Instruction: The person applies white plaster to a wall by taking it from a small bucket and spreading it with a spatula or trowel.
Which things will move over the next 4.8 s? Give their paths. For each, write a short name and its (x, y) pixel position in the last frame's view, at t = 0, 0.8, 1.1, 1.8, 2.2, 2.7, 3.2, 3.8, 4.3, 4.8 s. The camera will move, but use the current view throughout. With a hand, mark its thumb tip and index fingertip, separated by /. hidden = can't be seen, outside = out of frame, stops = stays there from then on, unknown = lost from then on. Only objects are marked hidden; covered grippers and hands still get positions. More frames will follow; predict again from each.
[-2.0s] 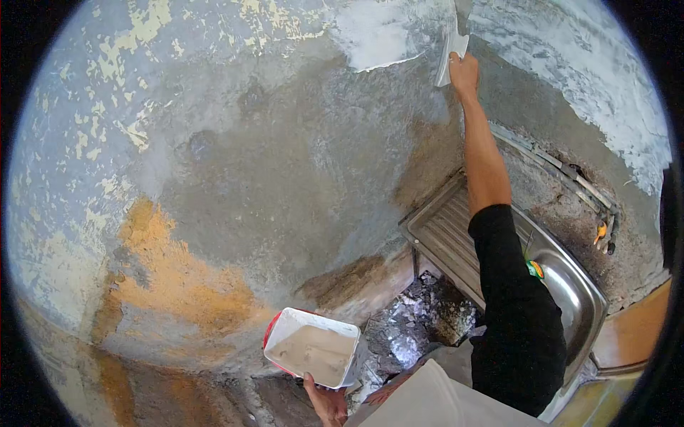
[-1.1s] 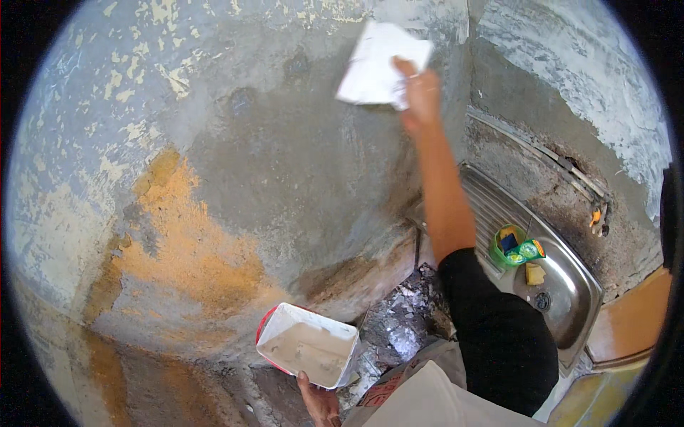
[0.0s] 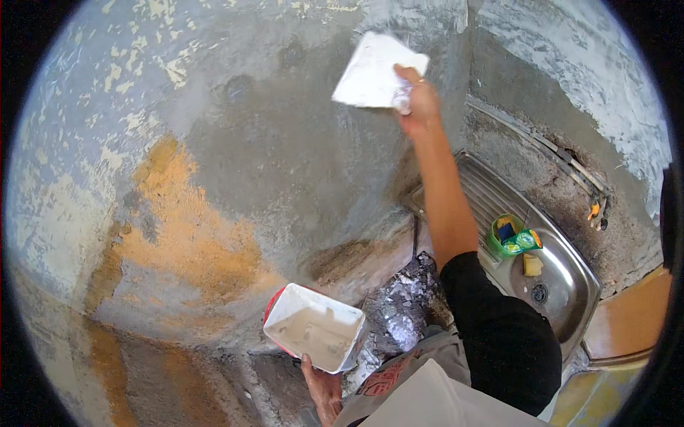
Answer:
white plastic bucket with red handle: (314, 327) (300, 349) (302, 354) (292, 351) (297, 349) (298, 342) (318, 319) (343, 320) (338, 323) (308, 335)
flat plaster-covered spatula: (379, 73) (372, 52) (380, 16) (255, 117) (279, 35) (402, 90) (333, 87) (372, 60) (393, 89) (293, 123)
left hand: (303, 357)/(313, 343) (294, 381)/(300, 365) (299, 382)/(306, 368) (285, 381)/(292, 367) (290, 381)/(297, 367) (293, 372)/(300, 358) (316, 349)/(319, 335) (341, 348)/(344, 333) (332, 354)/(338, 337) (301, 364)/(309, 348)
right hand: (395, 65)/(389, 62) (366, 55)/(369, 58) (374, 22)/(380, 19) (272, 136)/(273, 117) (274, 70)/(279, 53) (400, 93)/(401, 98) (357, 102)/(357, 85) (367, 82)/(375, 62) (385, 110)/(386, 98) (306, 142)/(304, 123)

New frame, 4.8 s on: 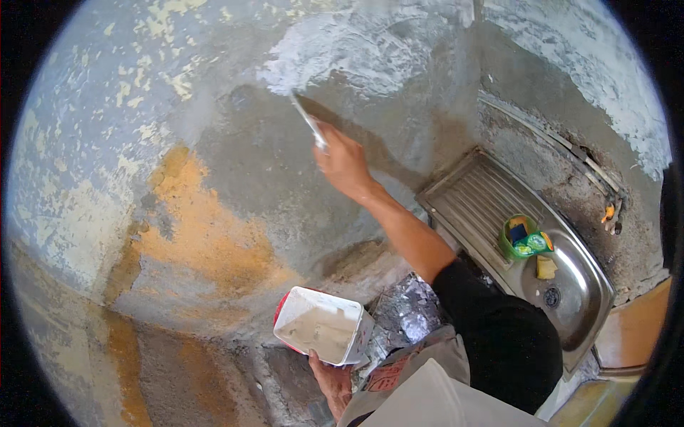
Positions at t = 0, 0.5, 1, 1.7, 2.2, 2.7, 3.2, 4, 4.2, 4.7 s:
white plastic bucket with red handle: (320, 326) (301, 334) (305, 335) (318, 321) (341, 310) (350, 315) (335, 320) (351, 290) (354, 285) (358, 286)
flat plaster-covered spatula: (309, 121) (277, 147) (272, 130) (354, 39) (361, 127) (429, 85) (432, 49) (477, 92) (473, 99) (463, 62)
left hand: (309, 353)/(320, 338) (292, 362)/(305, 347) (294, 362)/(305, 349) (307, 352)/(317, 340) (334, 338)/(341, 324) (343, 345)/(348, 329) (327, 348)/(333, 334) (339, 313)/(343, 302) (344, 310)/(346, 300) (346, 312)/(350, 300)
right hand: (321, 139)/(320, 121) (297, 162)/(297, 140) (292, 144)/(292, 117) (360, 59)/(344, 43) (368, 142)/(353, 126) (443, 88)/(437, 85) (422, 51)/(436, 42) (464, 89)/(478, 85) (463, 104)/(476, 100) (455, 67)/(460, 67)

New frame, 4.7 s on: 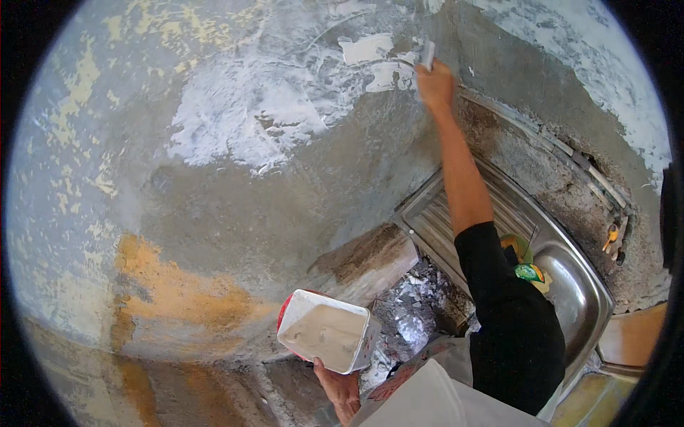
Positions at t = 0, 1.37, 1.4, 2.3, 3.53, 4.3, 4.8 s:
white plastic bucket with red handle: (326, 331) (309, 344) (309, 343) (330, 319) (317, 341) (304, 365) (297, 359)
flat plaster-covered spatula: (426, 58) (269, 177) (281, 177) (454, 37) (327, 40) (333, 154) (377, 105)
left hand: (314, 361)/(322, 342) (298, 373)/(310, 355) (297, 372)/(310, 354) (316, 351)/(327, 332) (304, 368)/(317, 352) (291, 392)/(303, 376) (286, 383)/(298, 368)
right hand: (416, 66)/(424, 64) (278, 179)/(278, 152) (290, 174)/(293, 154) (445, 44)/(451, 44) (320, 64)/(331, 45) (328, 185)/(330, 172) (352, 126)/(362, 108)

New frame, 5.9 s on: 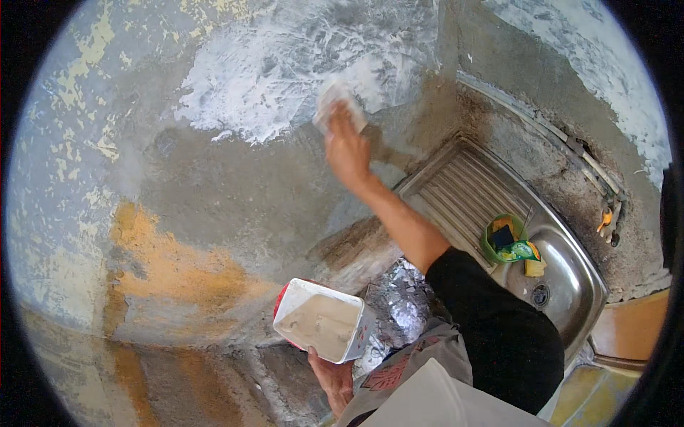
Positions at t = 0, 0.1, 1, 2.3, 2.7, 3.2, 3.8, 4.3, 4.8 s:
white plastic bucket with red handle: (321, 320) (312, 326) (292, 347) (293, 348) (285, 351) (287, 362) (295, 367) (316, 358) (304, 361)
flat plaster-covered spatula: (339, 107) (305, 146) (245, 107) (207, 192) (197, 203) (297, 313) (291, 357) (308, 363) (319, 347)
left hand: (308, 349)/(320, 331) (303, 355)/(314, 337) (286, 376)/(296, 356) (292, 378)/(303, 362) (293, 379)/(286, 366) (294, 390)/(283, 375) (316, 399)/(294, 380) (336, 386)/(300, 371) (318, 382)/(296, 366)
right hand: (339, 126)/(344, 99) (325, 160)/(325, 132) (256, 137)/(246, 108) (223, 196)/(201, 187) (226, 204)/(210, 190) (304, 312)/(303, 304) (304, 370)/(293, 354) (309, 371)/(304, 362) (321, 338)/(319, 335)

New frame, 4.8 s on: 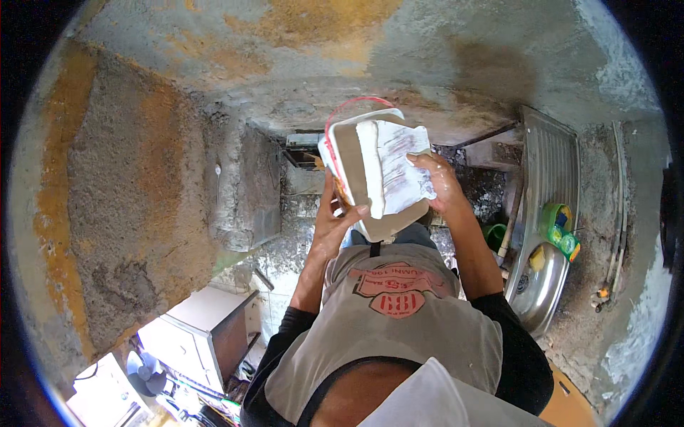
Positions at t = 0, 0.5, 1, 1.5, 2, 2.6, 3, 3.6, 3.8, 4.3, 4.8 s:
white plastic bucket with red handle: (361, 171) (382, 154) (371, 154) (341, 163) (367, 166) (416, 149) (396, 152) (334, 160) (352, 153) (366, 154) (351, 168)
flat plaster-covered spatula: (393, 168) (537, 72) hidden outside hidden (582, 16) (590, 35) outside (510, 5) hidden outside
left hand: (369, 210)/(332, 170) (360, 191)/(336, 157) (352, 191)/(325, 159) (326, 204)/(298, 174) (354, 204)/(323, 177) (409, 186)/(382, 163) (383, 191)/(361, 166) (321, 199)/(305, 175) (339, 194)/(322, 170) (348, 197)/(335, 170) (336, 211)/(321, 182)
right hand: (411, 160)/(404, 155) (548, 98)/(544, 90) unknown

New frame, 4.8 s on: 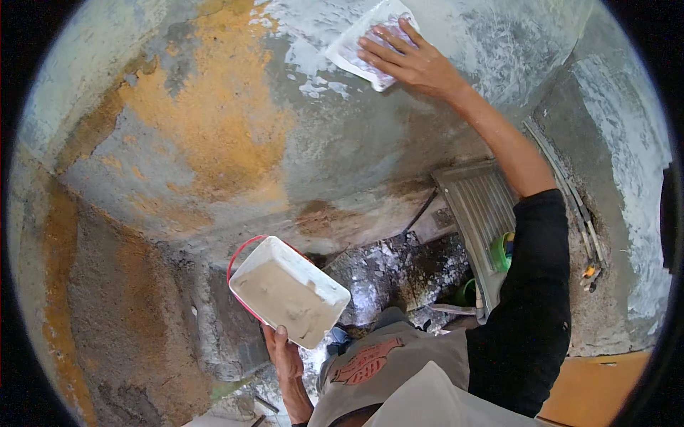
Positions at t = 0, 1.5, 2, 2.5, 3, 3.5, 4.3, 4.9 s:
white plastic bucket with red handle: (289, 291) (287, 290) (301, 285) (302, 290) (298, 287) (292, 286) (292, 308) (299, 301)
flat plaster-covered spatula: (373, 45) (408, 72) (472, 106) (437, 60) (476, 128) (492, 80) (299, 101) (308, 4)
left hand: (283, 328)/(270, 308) (276, 326)/(271, 307) (287, 321)/(284, 303) (287, 324)/(284, 305) (282, 327)/(276, 306) (279, 322)/(276, 301) (284, 342)/(275, 326) (293, 336)/(282, 319)
right hand: (394, 65)/(365, 49) (406, 90)/(422, 86) (478, 102)/(477, 102) (416, 75)/(424, 71) (467, 117)/(466, 118) (497, 73)/(497, 73) (301, 122)/(288, 102) outside

